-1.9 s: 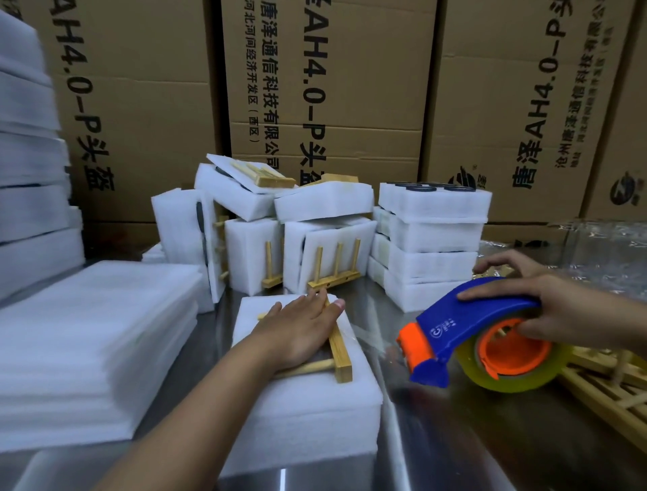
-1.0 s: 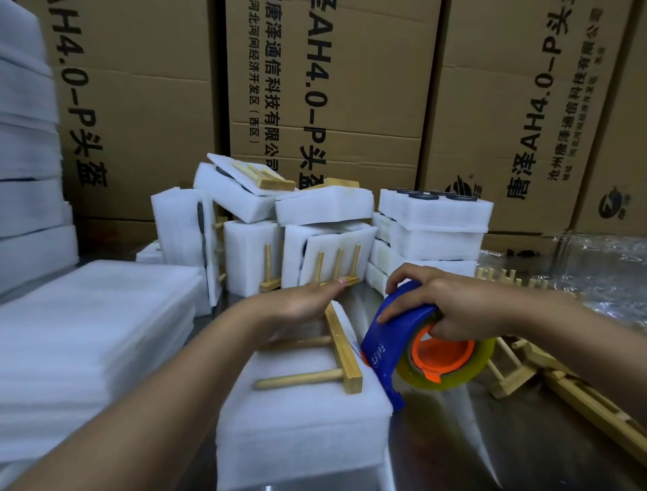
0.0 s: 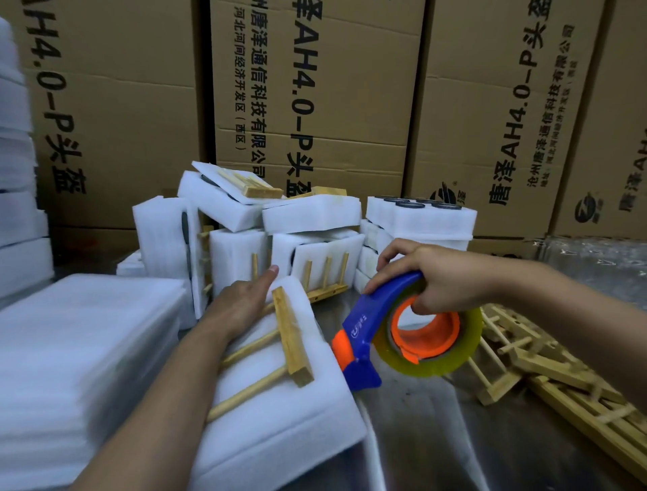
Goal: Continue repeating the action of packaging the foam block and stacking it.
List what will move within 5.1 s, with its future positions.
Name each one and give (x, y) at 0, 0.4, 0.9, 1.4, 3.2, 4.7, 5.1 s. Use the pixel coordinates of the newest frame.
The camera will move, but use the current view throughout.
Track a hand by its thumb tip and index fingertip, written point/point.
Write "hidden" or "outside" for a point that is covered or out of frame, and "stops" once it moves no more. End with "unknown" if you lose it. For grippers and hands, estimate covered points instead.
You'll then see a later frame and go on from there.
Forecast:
blue and orange tape dispenser: (406, 329) (418, 323) (406, 331) (416, 361) (424, 369) stops
white foam package with wooden rack: (271, 385) (265, 382) (254, 380) (251, 379) (260, 382) hidden hidden
left hand: (275, 264)/(264, 286) (256, 262)/(257, 292) (241, 263)/(250, 278) (240, 261)/(248, 288) (212, 272)/(227, 277) unknown
right hand: (410, 303)/(359, 295) (427, 296)/(384, 289) (425, 384)/(403, 323) (415, 424)/(396, 389) (309, 330)/(282, 345) unknown

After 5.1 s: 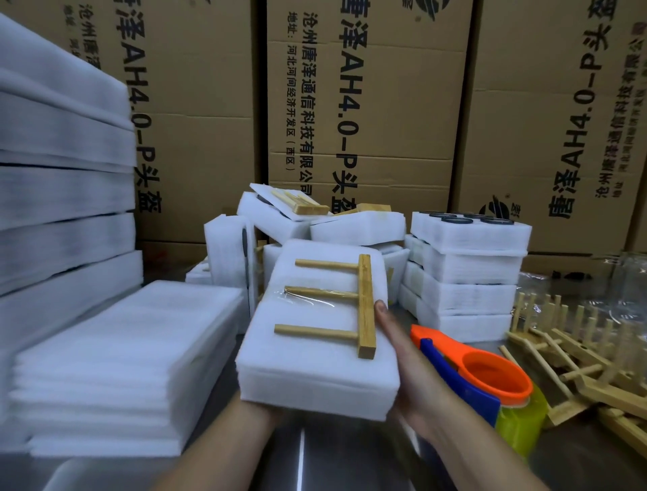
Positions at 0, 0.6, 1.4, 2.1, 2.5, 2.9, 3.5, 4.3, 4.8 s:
white foam package with wooden rack: hidden (329, 240) (313, 190) stops
white foam block with six black lids: (471, 233) (471, 233) (471, 233) (466, 234) (456, 222) (362, 311) (334, 385) (333, 390) (355, 440)
thin white foam sheet: (136, 326) (136, 326) (136, 326) (136, 326) (136, 326) (136, 326) (136, 326) (136, 326) (120, 336)

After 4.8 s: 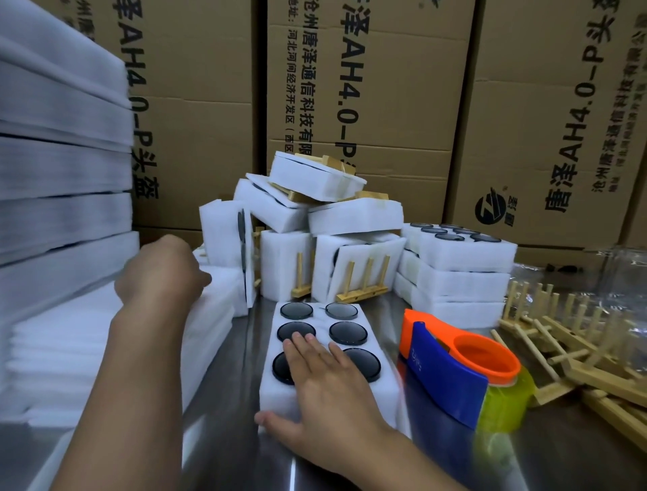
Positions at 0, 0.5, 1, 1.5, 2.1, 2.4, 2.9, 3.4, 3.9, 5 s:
thin white foam sheet: (116, 312) (155, 299) (295, 289) (354, 311) (324, 332) (335, 342) (341, 356) stops
wooden rack with three pegs: hidden hidden hidden hidden hidden hidden hidden hidden (547, 370) (397, 310)
left hand: (198, 278)/(188, 277) (201, 277)/(191, 248) (356, 278)/(365, 252) (319, 291)/(295, 281) (278, 313)/(277, 331) (282, 319)/(281, 334) (306, 298)/(293, 297) (360, 329)/(350, 306) stops
right hand: (255, 408)/(281, 326) (256, 391)/(272, 330) (369, 285)/(320, 274) (382, 315)/(379, 305) (347, 347)/(358, 317) (364, 355)/(360, 321) (367, 356)/(361, 324) (416, 285)/(401, 264) (492, 332)/(502, 355) (423, 293)/(403, 283)

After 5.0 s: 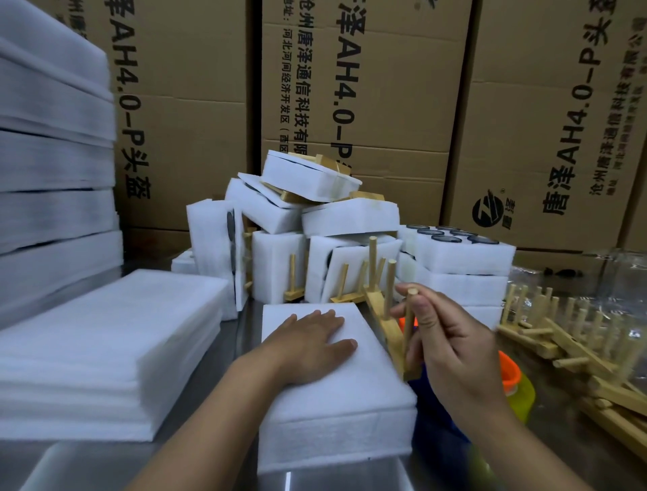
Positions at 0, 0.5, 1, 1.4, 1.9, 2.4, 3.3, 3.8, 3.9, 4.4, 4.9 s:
blue and orange tape dispenser: (485, 385) (485, 385) (485, 385) (485, 385) (485, 385) (485, 385) (452, 374) (471, 310) (476, 292) (442, 306) (432, 313)
wooden rack with three pegs: (390, 314) (373, 327) (343, 335) (338, 346) (341, 347) (339, 345) (349, 344) stops
left hand: (352, 338)/(344, 312) (353, 336)/(346, 308) (284, 278)/(295, 279) (298, 286)/(309, 290) (308, 293)/(314, 302) (298, 289)/(306, 290) (277, 314)/(271, 318) (266, 284)/(274, 286) (277, 274)/(286, 273) (345, 254)/(367, 281) (342, 274)/(348, 291)
right hand: (418, 296)/(396, 285) (404, 296)/(378, 305) (361, 338)/(357, 329) (355, 348)/(354, 331) (366, 353)/(360, 345) (358, 344)/(354, 346) (446, 377)/(429, 310) (498, 280)/(487, 278) (532, 268)/(527, 260) (505, 275)/(504, 272) (498, 286)/(491, 278)

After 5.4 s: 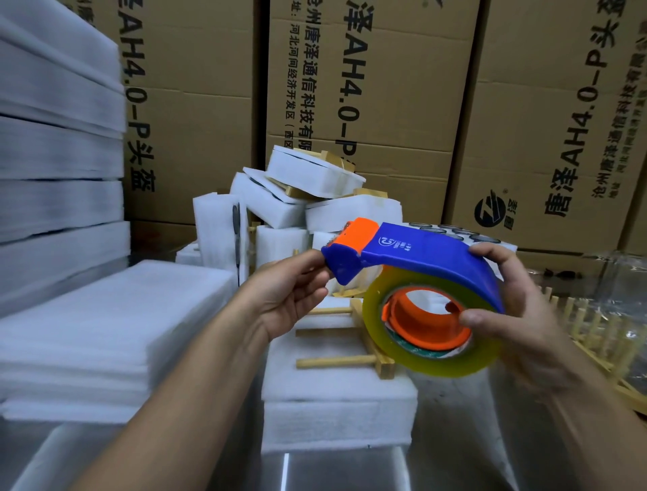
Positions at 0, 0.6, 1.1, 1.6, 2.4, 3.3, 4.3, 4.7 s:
blue and orange tape dispenser: (420, 296) (417, 282) (421, 290) (481, 306) (461, 346) (458, 347) (460, 347) (470, 331)
left hand: (332, 252)/(330, 265) (330, 246)/(338, 257) (325, 253)/(330, 263) (213, 258)/(207, 272) (261, 352)/(253, 340) (301, 323)/(304, 323) (385, 320)/(359, 293) (382, 326)/(352, 295)
right hand: (457, 331)/(468, 249) (441, 332)/(458, 248) (446, 315)/(468, 243) (512, 308)/(532, 245) (480, 343)/(475, 308) (476, 345)/(470, 310) (477, 344)/(473, 308) (495, 330)/(478, 281)

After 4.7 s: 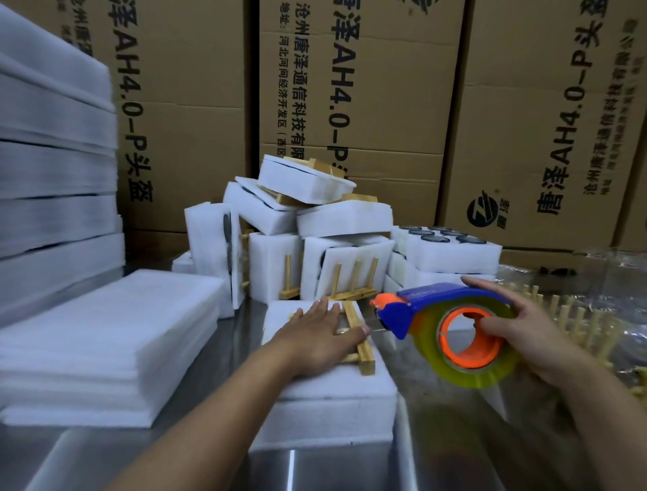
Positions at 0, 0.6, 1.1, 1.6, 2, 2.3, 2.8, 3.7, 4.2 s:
blue and orange tape dispenser: (450, 330) (486, 338) (449, 347) (452, 351) (460, 355) (482, 343) (469, 362) (477, 373) (477, 373)
wooden rack with three pegs: (352, 337) (352, 337) (352, 337) (352, 337) (352, 337) (352, 337) (352, 337) (347, 335) (336, 335)
left hand: (365, 327)/(339, 298) (363, 325)/(339, 299) (366, 326)/(342, 300) (367, 327)/(343, 299) (367, 326)/(341, 299) (365, 327)/(342, 300) (366, 328)/(342, 301) (362, 325)/(346, 300) (277, 297)/(267, 314)
right hand: (475, 329)/(457, 282) (507, 324)/(467, 292) (469, 328)/(422, 309) (468, 332)/(422, 312) (470, 334)/(430, 315) (495, 324)/(456, 297) (471, 420)/(461, 367) (357, 309)/(336, 326) (382, 306)/(356, 325)

